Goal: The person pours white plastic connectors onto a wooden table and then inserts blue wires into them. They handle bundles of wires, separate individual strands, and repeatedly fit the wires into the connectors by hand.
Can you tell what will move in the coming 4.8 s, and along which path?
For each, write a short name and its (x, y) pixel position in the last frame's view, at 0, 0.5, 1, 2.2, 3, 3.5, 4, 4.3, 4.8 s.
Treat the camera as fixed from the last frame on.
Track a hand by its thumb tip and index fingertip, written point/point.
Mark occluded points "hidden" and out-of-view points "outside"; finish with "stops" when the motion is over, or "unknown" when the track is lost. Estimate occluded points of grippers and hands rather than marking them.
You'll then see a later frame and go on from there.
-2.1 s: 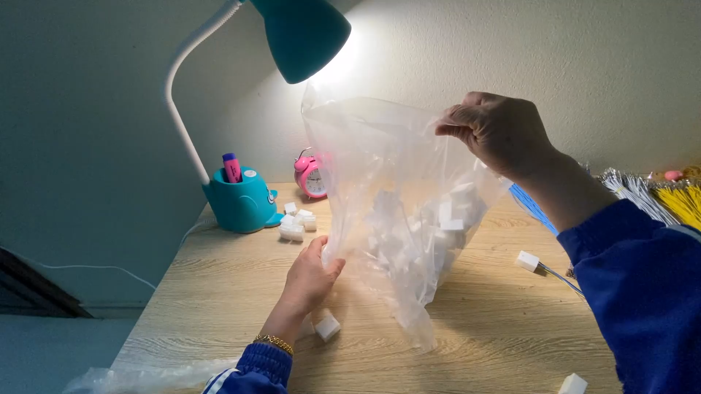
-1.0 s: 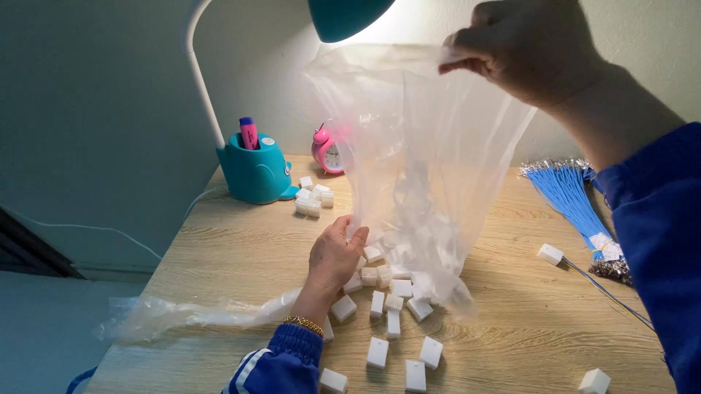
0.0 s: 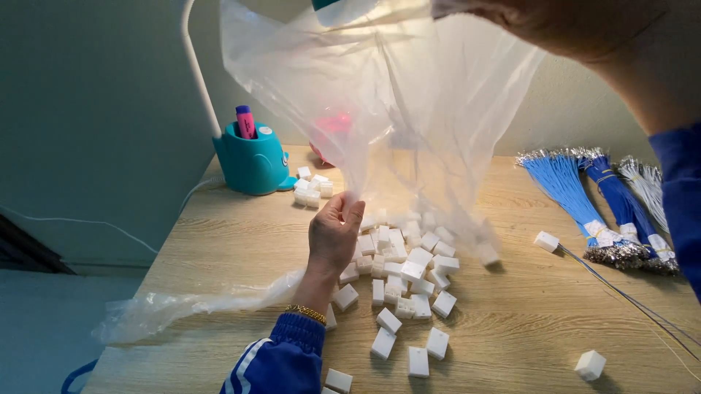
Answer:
clear plastic bag: (394, 104) (390, 60) (225, 73) (7, 203) hidden hidden hidden hidden hidden
pile of white plastic connectors: (403, 274) (403, 274) (403, 274) (403, 274) (403, 274) (408, 259) (432, 243) (430, 240) (406, 255)
white connector with wires attached: (547, 242) (547, 242) (547, 242) (547, 242) (547, 242) (547, 242) (547, 242) (551, 239) (529, 233)
white plastic connector: hidden (549, 268) (549, 268) (549, 268) (506, 264) hidden hidden hidden hidden
white plastic connector: (590, 366) (590, 366) (590, 366) (590, 366) (590, 366) (590, 366) (465, 299) (480, 318) (480, 318)
white plastic connector: hidden hidden hidden outside outside outside (462, 328) (502, 335) (502, 335)
left hand: (360, 203)/(358, 199) (316, 175)/(321, 183) (56, 157)/(88, 183) (307, 364)/(308, 355) unknown

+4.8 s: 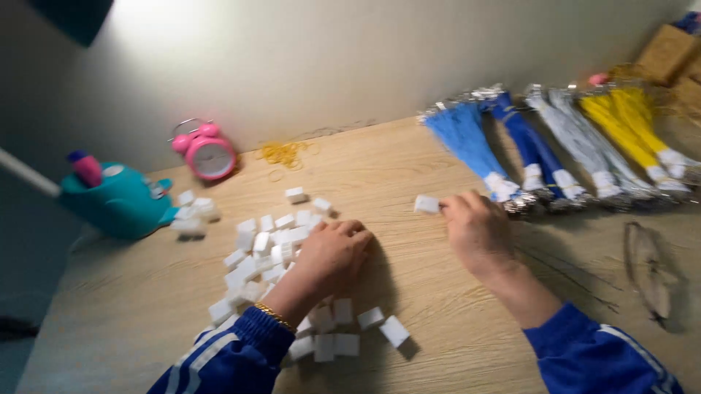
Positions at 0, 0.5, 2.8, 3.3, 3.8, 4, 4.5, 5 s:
pile of white plastic connectors: (279, 274) (283, 295) (272, 262) stops
white connector with wires attached: (427, 205) (313, 157) (310, 175) (310, 175) (310, 175) (310, 174) (265, 203) (257, 202)
eyeglasses: (648, 274) hidden outside hidden hidden hidden hidden hidden
left hand: (366, 253)/(368, 241) (321, 213)/(320, 188) unknown
right hand: (442, 209)/(442, 205) (318, 148)/(316, 146) outside (463, 156)/(475, 128) (353, 168)/(346, 155) (324, 174)/(323, 156) (281, 194)/(281, 192) (306, 192)/(302, 181)

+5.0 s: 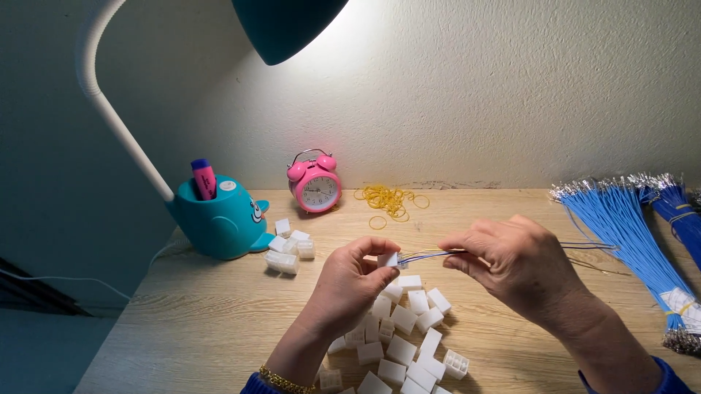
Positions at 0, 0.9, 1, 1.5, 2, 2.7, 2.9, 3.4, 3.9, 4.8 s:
white connector with wires attached: (389, 260) (391, 264) (391, 263) (395, 263) (396, 259) (395, 254) (396, 255) (405, 261) (407, 262) (412, 263)
left hand: (396, 273)/(400, 254) (398, 277)/(400, 257) (397, 276)/(399, 257) (397, 274)/(396, 260) (395, 271)/(389, 260) (402, 266)/(400, 246) (400, 265)/(403, 249) (403, 270)/(416, 266) (401, 264)/(406, 246) (403, 264)/(414, 256)
right hand: (445, 260)/(442, 246) (428, 266)/(422, 276) (428, 262)/(423, 275) (428, 277)/(432, 284) (434, 274)/(440, 278) (441, 261)/(445, 269) (438, 264)/(447, 271) (435, 265)/(433, 258) (436, 260)/(440, 263) (444, 260)/(451, 269)

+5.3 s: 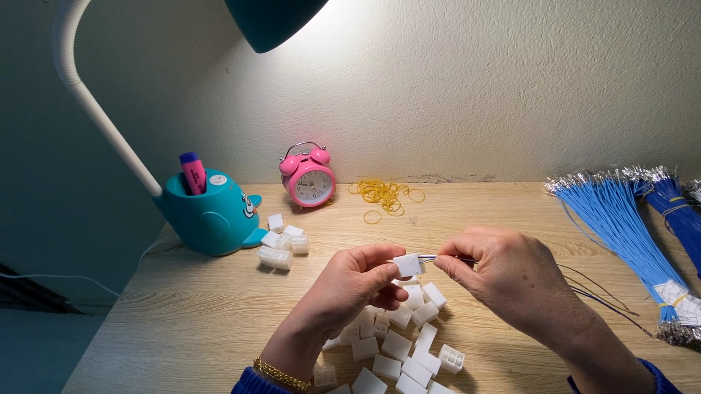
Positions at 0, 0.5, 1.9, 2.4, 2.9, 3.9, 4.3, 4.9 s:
white connector with wires attached: (406, 265) (407, 265) (407, 268) (400, 266) (398, 261) (409, 261) (411, 261) (401, 280)
left hand: (401, 267)/(411, 257) (396, 262)/(407, 251) (405, 275)/(414, 260) (399, 273)/(408, 257) (395, 270)/(399, 250) (405, 268)/(410, 255) (406, 271)/(411, 254) (398, 289)/(402, 271)
right hand: (439, 261)/(442, 267) (439, 262)/(442, 266) (433, 272)/(424, 259) (441, 269)/(431, 261) (443, 269)/(429, 259) (434, 272)/(424, 255) (431, 258)/(436, 256) (476, 295)/(470, 290)

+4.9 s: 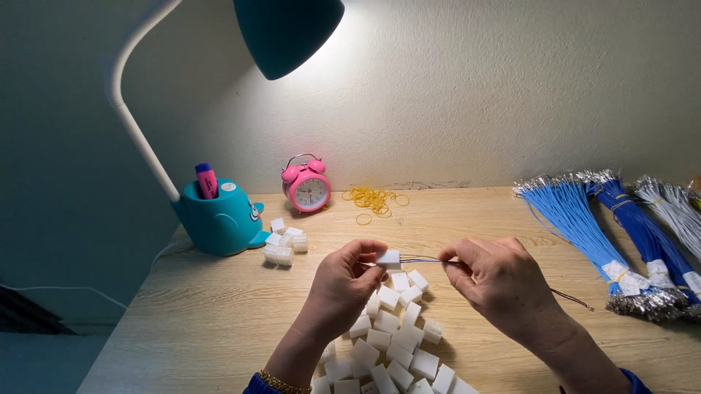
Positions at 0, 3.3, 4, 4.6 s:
white connector with wires attached: (388, 259) (394, 284) (383, 285) (381, 285)
left hand: (386, 268)/(389, 253) (387, 291)/(394, 277) (375, 293)/(383, 280) (373, 295)/(380, 279)
right hand: (448, 268)/(444, 265) outside (459, 295)/(441, 299) (539, 268)/(535, 279)

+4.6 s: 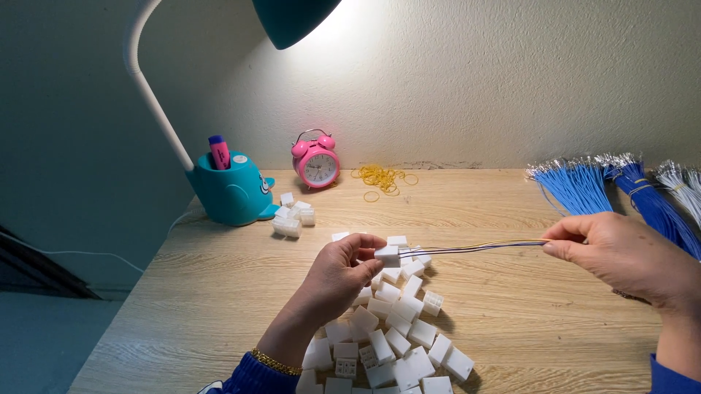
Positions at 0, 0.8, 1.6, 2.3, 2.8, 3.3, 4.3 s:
white connector with wires attached: (388, 256) (378, 252) (379, 251) (377, 248) (377, 248) (385, 256) (394, 269)
left hand: (379, 264)/(387, 249) (372, 260)/(380, 246) (372, 255)/(380, 242) (365, 258)/(371, 242) (369, 254)/(372, 239) (378, 261)/(383, 250) (389, 269)/(390, 254)
right hand: (547, 244)/(542, 256) (586, 237)/(589, 242) (608, 237)/(590, 241) (601, 243)/(583, 243) (584, 256)/(579, 260) (553, 238)/(536, 219) (419, 277)/(407, 283)

